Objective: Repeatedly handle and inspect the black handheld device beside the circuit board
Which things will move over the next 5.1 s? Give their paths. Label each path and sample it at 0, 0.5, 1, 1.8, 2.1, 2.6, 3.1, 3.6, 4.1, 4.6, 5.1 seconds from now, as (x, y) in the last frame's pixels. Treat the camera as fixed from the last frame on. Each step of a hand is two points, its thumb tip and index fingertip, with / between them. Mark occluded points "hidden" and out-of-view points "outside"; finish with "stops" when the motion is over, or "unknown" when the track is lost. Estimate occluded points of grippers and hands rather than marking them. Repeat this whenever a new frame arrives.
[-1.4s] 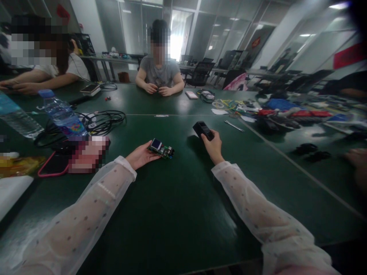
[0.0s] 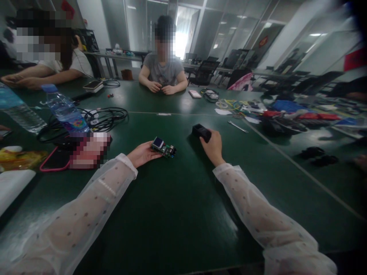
black device casing: (202, 133) (165, 144) (163, 147) (166, 145) (166, 145) (166, 144) (165, 146) (163, 146) (163, 146) stops
left hand: (156, 143)/(161, 142) (151, 138)/(161, 141) (151, 135)/(159, 141) (157, 139)/(160, 138) (158, 140)/(160, 139) (157, 138)/(160, 138) (156, 139)/(161, 141) (156, 139)/(159, 140) (153, 138)/(160, 140) stops
right hand: (201, 138)/(207, 129) (169, 154)/(171, 139) (166, 156)/(167, 140) (175, 145)/(175, 138) (177, 144)/(176, 138) (176, 145)/(175, 141) (175, 145)/(173, 142) (173, 146)/(171, 143) (174, 146)/(170, 145) (168, 154)/(169, 142) (167, 153)/(171, 142)

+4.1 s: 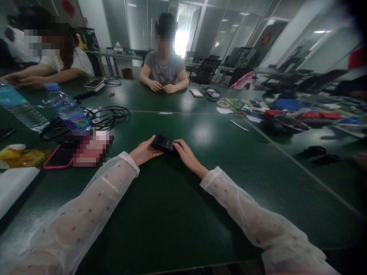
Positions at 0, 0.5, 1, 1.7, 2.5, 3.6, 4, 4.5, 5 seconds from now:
black device casing: (165, 144) (167, 144) (168, 143) (167, 144) (166, 144) (213, 128) (208, 132) (208, 132) (197, 128)
right hand: (176, 144)/(172, 143) (170, 152)/(171, 140) (169, 151)/(173, 140) (168, 153)/(172, 142) (168, 152)/(171, 141) (213, 131)/(222, 126) (209, 134)/(216, 131) (208, 136)/(217, 130) (196, 136)/(205, 124)

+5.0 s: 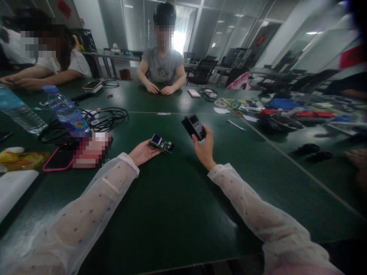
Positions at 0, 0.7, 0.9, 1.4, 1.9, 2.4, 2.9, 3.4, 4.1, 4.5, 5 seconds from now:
black device casing: (194, 128) (165, 141) (163, 144) (164, 144) (164, 144) (165, 144) (166, 144) (164, 144) (167, 141) stops
left hand: (153, 139)/(160, 140) (149, 134)/(159, 140) (148, 131)/(161, 141) (159, 142)/(162, 140) (159, 144)/(161, 141) (161, 142)/(160, 140) (161, 144)/(160, 140) (160, 142)/(160, 140) (160, 137)/(164, 144) stops
right hand: (194, 136)/(203, 125) (167, 150)/(170, 136) (166, 154)/(166, 140) (166, 154)/(168, 140) (167, 155)/(168, 141) (167, 154)/(170, 141) (167, 154)/(170, 141) (172, 145)/(170, 140) (175, 142)/(174, 138) stops

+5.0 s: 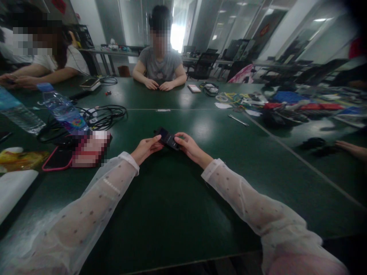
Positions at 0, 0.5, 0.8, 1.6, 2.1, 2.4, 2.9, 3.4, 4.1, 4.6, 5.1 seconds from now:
black device casing: (169, 139) (165, 142) (165, 142) (164, 143) (164, 141) (164, 141) (172, 134) (211, 121) (206, 128) (206, 128) (203, 124)
left hand: (160, 137)/(163, 140) (154, 132)/(163, 137) (154, 133)/(161, 138) (154, 134)/(160, 138) (152, 133)/(160, 137) (151, 133)/(160, 137) (152, 137)/(159, 136) stops
right hand: (175, 139)/(176, 136) (174, 142)/(176, 138) (173, 141)/(175, 139) (172, 141)/(171, 138) (169, 146)/(169, 135) (167, 151)/(167, 136) (173, 144)/(177, 131) (208, 126)/(218, 121) (206, 131)/(214, 127) (204, 130)/(215, 125) (203, 130)/(209, 121)

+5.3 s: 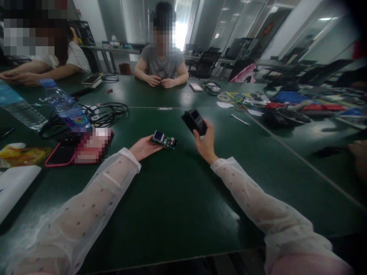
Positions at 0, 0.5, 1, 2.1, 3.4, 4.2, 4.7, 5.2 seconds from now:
black device casing: (194, 123) (168, 138) (165, 140) (167, 141) (166, 141) (163, 141) (164, 145) (167, 157)
left hand: (155, 136)/(162, 134) (154, 135)/(161, 134) (159, 136)/(163, 135) (158, 133)/(163, 136) (163, 150)/(155, 132) (159, 151)/(151, 139) (156, 153)/(150, 142) (154, 164)/(154, 154)
right hand: (195, 131)/(204, 119) (172, 147)/(173, 131) (169, 150)/(169, 134) (170, 150)/(170, 134) (170, 149)/(170, 134) (168, 150)/(168, 134) (168, 152)/(168, 137) (172, 168)/(171, 149)

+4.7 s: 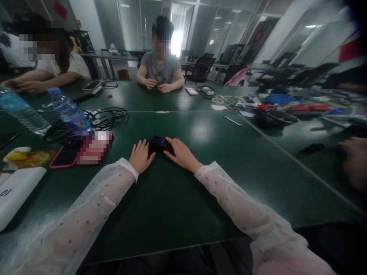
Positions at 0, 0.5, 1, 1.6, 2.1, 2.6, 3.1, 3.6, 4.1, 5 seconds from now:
black device casing: (162, 145) (165, 156) (165, 156) (166, 157) (166, 156) (199, 130) (209, 134) (208, 139) (208, 139) (168, 150)
left hand: (155, 153)/(149, 144) (153, 164)/(153, 154) stops
right hand: (166, 152)/(165, 138) (169, 166)/(168, 149) (169, 165)/(169, 149) (170, 166)/(170, 149) (170, 165)/(170, 151) (199, 140)/(209, 128) (207, 139)/(217, 134) (207, 142)/(217, 138) (207, 142)/(216, 137) (177, 161)/(175, 148)

